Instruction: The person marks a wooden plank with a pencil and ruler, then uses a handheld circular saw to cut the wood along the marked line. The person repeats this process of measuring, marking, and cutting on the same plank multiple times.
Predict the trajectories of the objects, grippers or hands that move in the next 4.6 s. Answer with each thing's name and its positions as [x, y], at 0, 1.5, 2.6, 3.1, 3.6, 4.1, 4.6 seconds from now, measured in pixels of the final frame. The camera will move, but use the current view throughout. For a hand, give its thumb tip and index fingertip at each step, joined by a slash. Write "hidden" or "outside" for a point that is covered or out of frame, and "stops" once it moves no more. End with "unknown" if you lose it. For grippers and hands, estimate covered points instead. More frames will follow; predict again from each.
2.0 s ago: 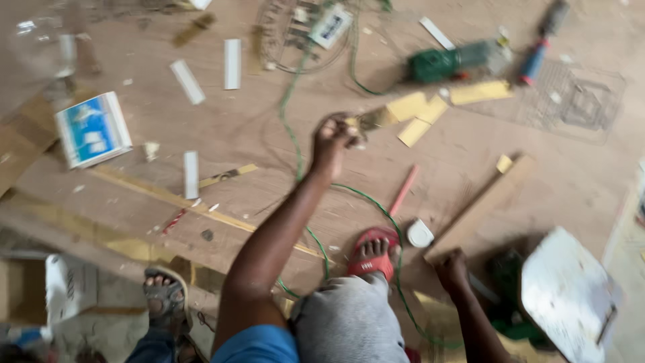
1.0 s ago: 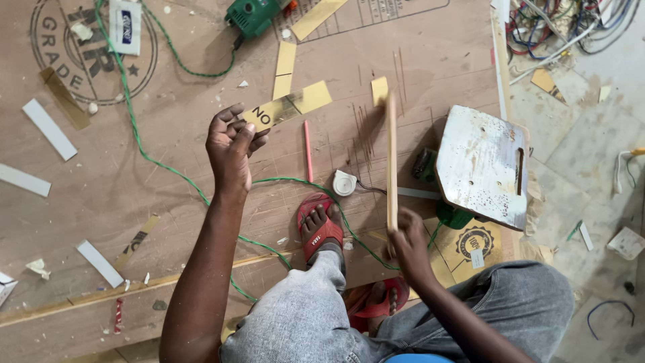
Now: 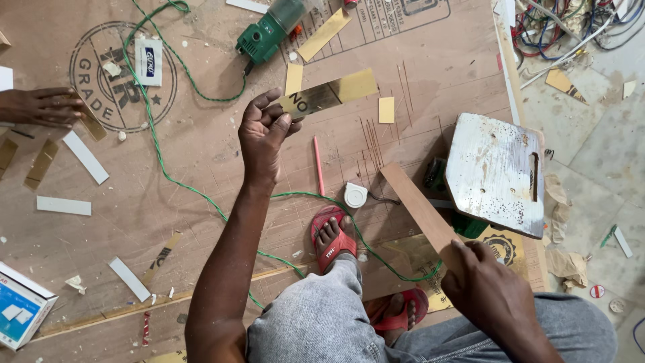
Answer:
wooden plank: [428, 219] [342, 127] [346, 118] stops
gold laminate strip printed NO: [328, 95] [349, 120] [352, 115] stops
left hand: [287, 116]/[278, 92] [338, 141]/[339, 112] stops
right hand: [449, 273]/[457, 237] [366, 183]/[377, 164] [372, 169]/[376, 158] stops

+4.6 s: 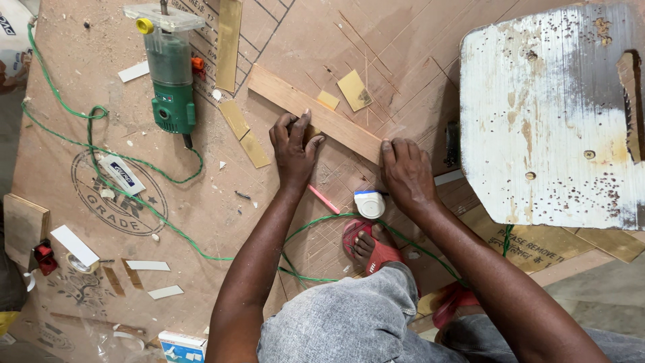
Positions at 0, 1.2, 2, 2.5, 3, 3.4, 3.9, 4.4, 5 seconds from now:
wooden plank: [319, 116] [324, 112] [341, 122] [343, 117] [343, 117] [344, 116] [350, 122] [356, 108] [359, 108]
gold laminate strip printed NO: [321, 109] [289, 172] stops
green circular saw with base plate: [551, 123] [551, 123] [551, 123] [551, 123] [566, 115] [558, 36] [370, 134] [375, 118] [378, 113]
left hand: [324, 139]/[309, 112] [359, 137]/[306, 91] [361, 137]/[312, 95] [363, 132]/[312, 87] [360, 131]/[311, 87] [367, 134]/[315, 89] [360, 130]/[320, 91] [341, 116]/[322, 83] [325, 114]/[322, 83]
right hand: [387, 159]/[386, 140] [393, 159]/[393, 139] [403, 84]/[396, 36] outside [567, 148]/[552, 147] outside [446, 129]/[441, 104] [438, 125]/[429, 88] [450, 115]/[434, 80]

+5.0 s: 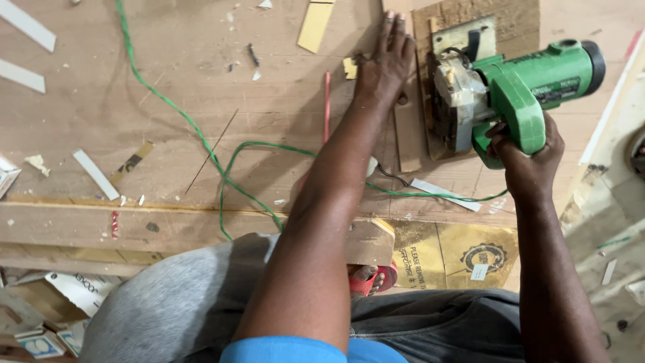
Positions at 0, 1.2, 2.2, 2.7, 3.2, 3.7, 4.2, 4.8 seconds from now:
wooden plank: [405, 81] [438, 82] [442, 82] [442, 79] [444, 80] [444, 82] [445, 84] [408, 83]
green circular saw with base plate: [501, 93] [497, 71] [498, 73] [496, 72] [498, 70] [498, 57] [505, 46] [601, 128]
left hand: [375, 57]/[404, 32] [413, 79]/[435, 28] [397, 62]/[434, 16] [394, 58]/[440, 13] [398, 56]/[442, 13] [417, 85]/[439, 21] [421, 90]/[441, 18] [406, 97]/[422, 30]
right hand: [501, 139]/[514, 110] [505, 115]/[505, 96] [504, 122]/[508, 92] [505, 124]/[503, 116] [505, 123]/[503, 119] [509, 110]/[505, 102] [514, 90]/[515, 77] [633, 179]/[623, 164]

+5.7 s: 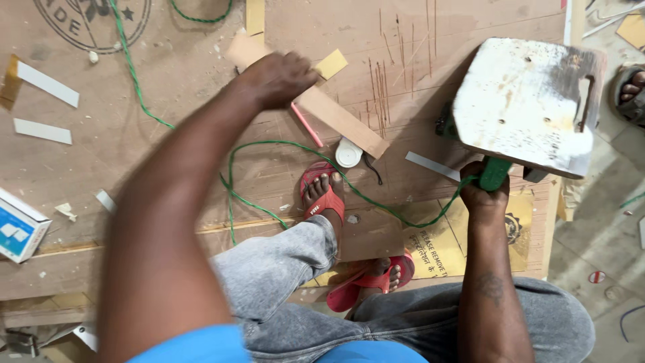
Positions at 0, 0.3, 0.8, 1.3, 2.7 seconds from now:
wooden plank: [307, 97] [242, 150] [237, 143] [237, 133] [237, 133]
gold laminate strip printed NO: [324, 69] [324, 69] [324, 69] [286, 43] [349, 85]
green circular saw with base plate: [522, 111] [519, 113] [528, 108] [502, 104] [501, 106]
gold laminate strip with cut line: [255, 17] [255, 17] [255, 17] [255, 17] outside
left hand: [299, 85]/[309, 76] [212, 181]/[211, 144] [231, 178]/[210, 169] [294, 61]/[289, 46] outside
right hand: [499, 159]/[496, 160] [493, 154]/[487, 152] [492, 147]/[479, 142] [474, 154]/[462, 146] [484, 153]/[471, 144]

